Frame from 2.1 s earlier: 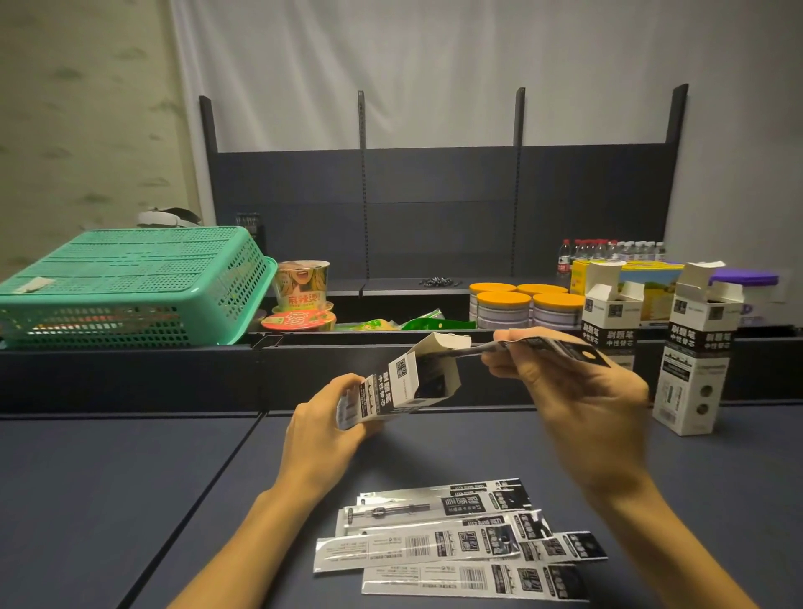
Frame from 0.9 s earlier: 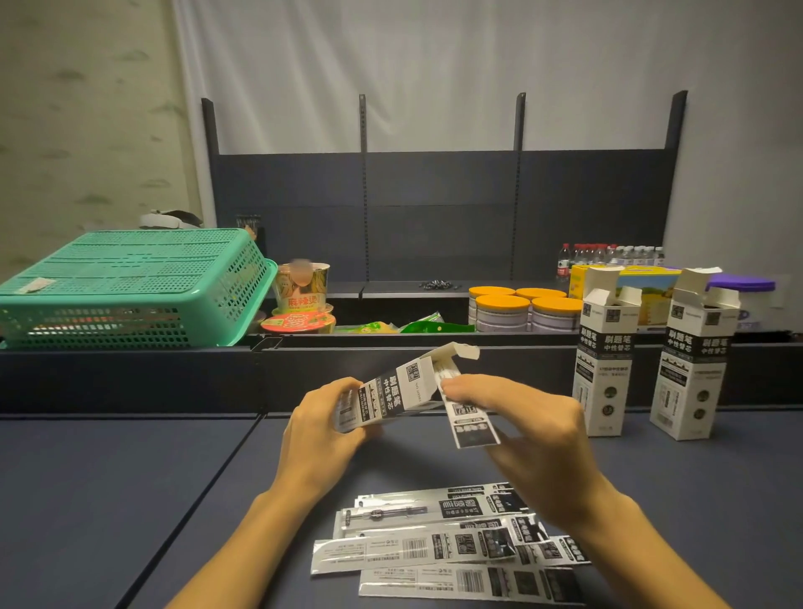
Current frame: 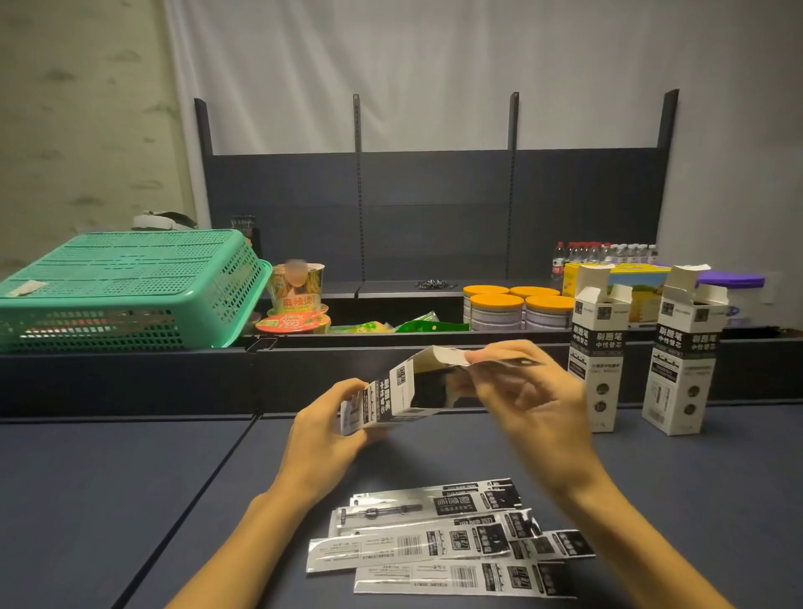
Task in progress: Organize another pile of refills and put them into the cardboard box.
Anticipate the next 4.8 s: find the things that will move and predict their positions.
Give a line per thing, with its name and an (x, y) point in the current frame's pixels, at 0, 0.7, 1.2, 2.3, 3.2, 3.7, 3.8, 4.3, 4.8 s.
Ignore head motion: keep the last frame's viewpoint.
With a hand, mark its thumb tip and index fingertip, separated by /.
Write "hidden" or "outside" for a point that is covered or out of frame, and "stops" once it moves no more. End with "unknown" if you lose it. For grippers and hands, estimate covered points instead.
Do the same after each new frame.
white and black cardboard refill box: (401, 390) (403, 405) (404, 407) (391, 384) (388, 376) (391, 382) (391, 382) (396, 393) (401, 403)
packaged pen refill: (477, 363) (449, 391) hidden hidden hidden hidden hidden hidden hidden
packaged pen refill: (428, 507) (428, 507) (428, 507) (428, 507) (436, 443) (514, 332) (506, 336) (462, 371) (451, 385)
right hand: (470, 374)/(465, 359) (455, 401)/(445, 381) (453, 408)/(439, 400) (471, 397)/(461, 387) (460, 428)/(468, 426) (549, 334)/(534, 321) (540, 338)/(529, 328) (469, 379)/(464, 364) (459, 391)/(451, 376)

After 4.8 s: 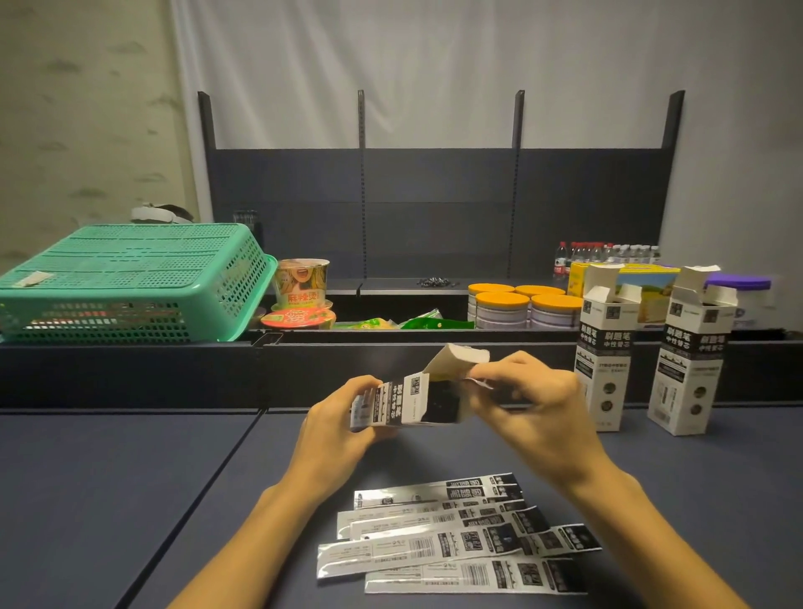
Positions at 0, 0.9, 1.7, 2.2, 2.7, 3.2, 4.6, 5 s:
white and black cardboard refill box: (409, 399) (413, 412) (414, 411) (404, 392) (399, 377) (398, 376) (392, 377) (399, 383)
packaged pen refill: (429, 514) (429, 514) (429, 514) (429, 514) (429, 514) (433, 520) (513, 351) (519, 347)
left hand: (390, 428)/(384, 386) (398, 433)/(392, 387) (394, 435)/(389, 391) (384, 423)/(375, 382) stops
right hand: (471, 388)/(462, 373) (452, 416)/(443, 421) (438, 436)/(417, 410) (452, 406)/(441, 368) (475, 472)/(469, 467) (466, 487)/(468, 484) (544, 358)/(533, 338) (528, 356)/(516, 338)

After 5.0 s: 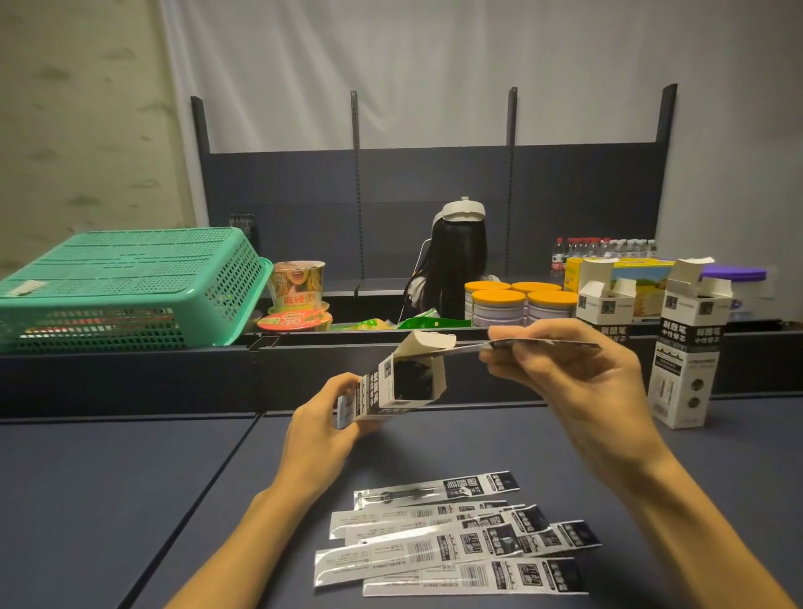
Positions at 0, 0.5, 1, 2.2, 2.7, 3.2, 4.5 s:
white and black cardboard refill box: (395, 383) (400, 394) (405, 405) (410, 414) (395, 383) stops
packaged pen refill: (508, 344) (487, 360) (456, 390) hidden hidden hidden hidden
packaged pen refill: (437, 490) (437, 490) (437, 490) (437, 490) (437, 490) (437, 493) (499, 352)
left hand: (375, 421)/(366, 383) (379, 425)/(372, 385) (385, 428)/(379, 384) (385, 437)/(382, 388) (370, 421)/(361, 379) stops
right hand: (521, 352)/(509, 335) (490, 372)/(478, 352) (451, 396)/(441, 374) (456, 416)/(416, 403) (468, 395)/(450, 365) (462, 483)/(461, 469) (514, 356)/(511, 337)

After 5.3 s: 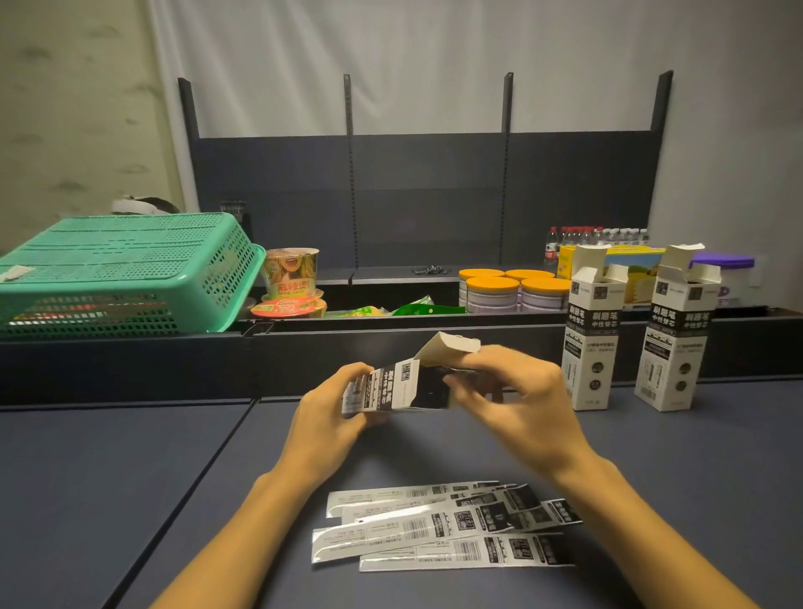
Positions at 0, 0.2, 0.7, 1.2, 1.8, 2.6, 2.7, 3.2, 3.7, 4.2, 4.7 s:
white and black cardboard refill box: (399, 385) (399, 387) (402, 396) (405, 403) (394, 379) (391, 363) (391, 362) (391, 361) (387, 355) (387, 366) (392, 368)
packaged pen refill: (413, 529) (413, 529) (413, 529) (413, 529) (413, 529) (413, 529) (412, 531) (410, 519) (474, 360) (512, 312) (501, 318)
left hand: (383, 414)/(376, 372) (381, 414)/(375, 373) (383, 418)/(381, 375) (388, 420)/(387, 380) (371, 409)/(366, 368) (372, 404)/(362, 365) (370, 404)/(361, 364) stops
right hand: (450, 380)/(447, 362) (453, 377)/(451, 365) (448, 394)/(425, 374) (444, 411)/(422, 398) (458, 400)/(434, 372) (460, 492)/(462, 471) (466, 502)/(469, 475) (459, 505)/(478, 493) (525, 330)/(509, 330) (562, 298)/(540, 285) (541, 312)/(532, 298)

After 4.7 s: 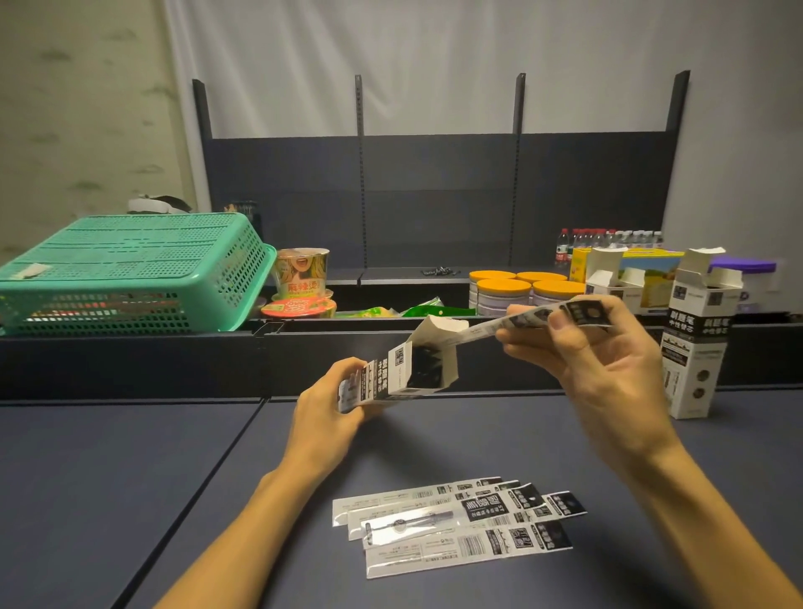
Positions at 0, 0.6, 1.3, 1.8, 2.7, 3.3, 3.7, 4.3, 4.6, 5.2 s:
white and black cardboard refill box: (401, 370) (404, 381) (411, 393) (415, 395) (418, 400) (422, 368) (441, 381) stops
packaged pen refill: (517, 323) (466, 363) hidden hidden hidden hidden hidden hidden hidden hidden
left hand: (374, 405)/(370, 367) (378, 410)/(375, 369) (392, 417)/(388, 375) (393, 420)/(390, 378) (396, 421)/(395, 377) (402, 415)/(393, 367) (437, 416)/(425, 366) (422, 334)/(406, 294) (431, 328)/(428, 302) (433, 328)/(421, 302)
right hand: (557, 316)/(547, 301) (474, 372)/(464, 358) (458, 390)/(439, 372) (458, 413)/(429, 381) (456, 427)/(425, 386) (485, 376)/(476, 331) (463, 346)/(461, 297) (439, 331)/(426, 297) (442, 330)/(429, 297) (451, 300)/(444, 289)

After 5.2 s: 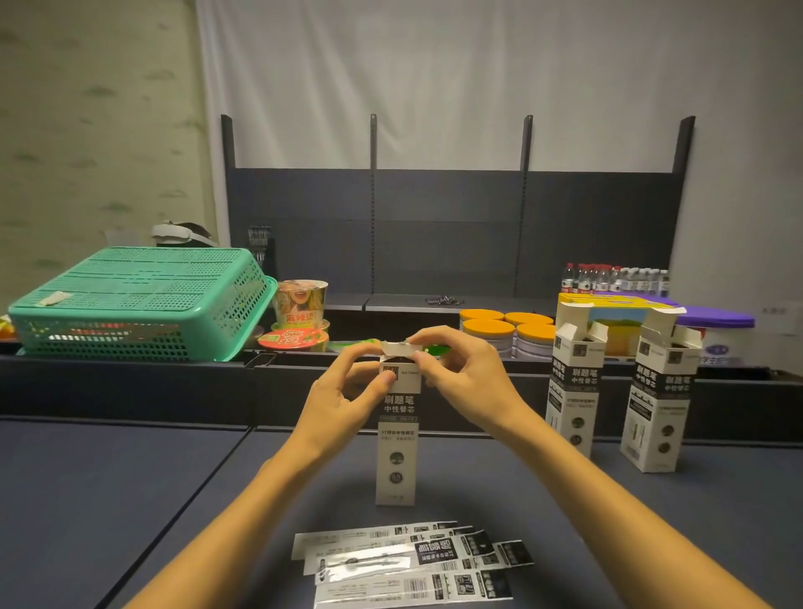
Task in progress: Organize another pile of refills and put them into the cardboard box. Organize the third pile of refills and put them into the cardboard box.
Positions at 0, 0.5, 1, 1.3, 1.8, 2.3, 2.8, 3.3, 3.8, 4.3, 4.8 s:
white and black cardboard refill box: (398, 429) (396, 431) (398, 428) (398, 427) (398, 397) (400, 391) stops
left hand: (395, 377)/(388, 351) (392, 380)/(392, 348) (404, 414)/(381, 345) (403, 477)/(398, 439) (401, 436)/(396, 407) (399, 441)/(386, 416) (360, 452)/(345, 419) (342, 509)/(329, 481) (482, 479)/(470, 457) (582, 443)/(547, 414) (602, 426)/(558, 396)
right hand: (414, 351)/(408, 341) (414, 359)/(406, 351) (427, 373)/(424, 347) (453, 401)/(448, 378) (473, 419)/(468, 393) (485, 435)/(481, 408) (474, 445)/(468, 412) (494, 488)/(487, 451) (602, 479)/(600, 455) (682, 469)/(671, 447) (673, 464)/(657, 444)

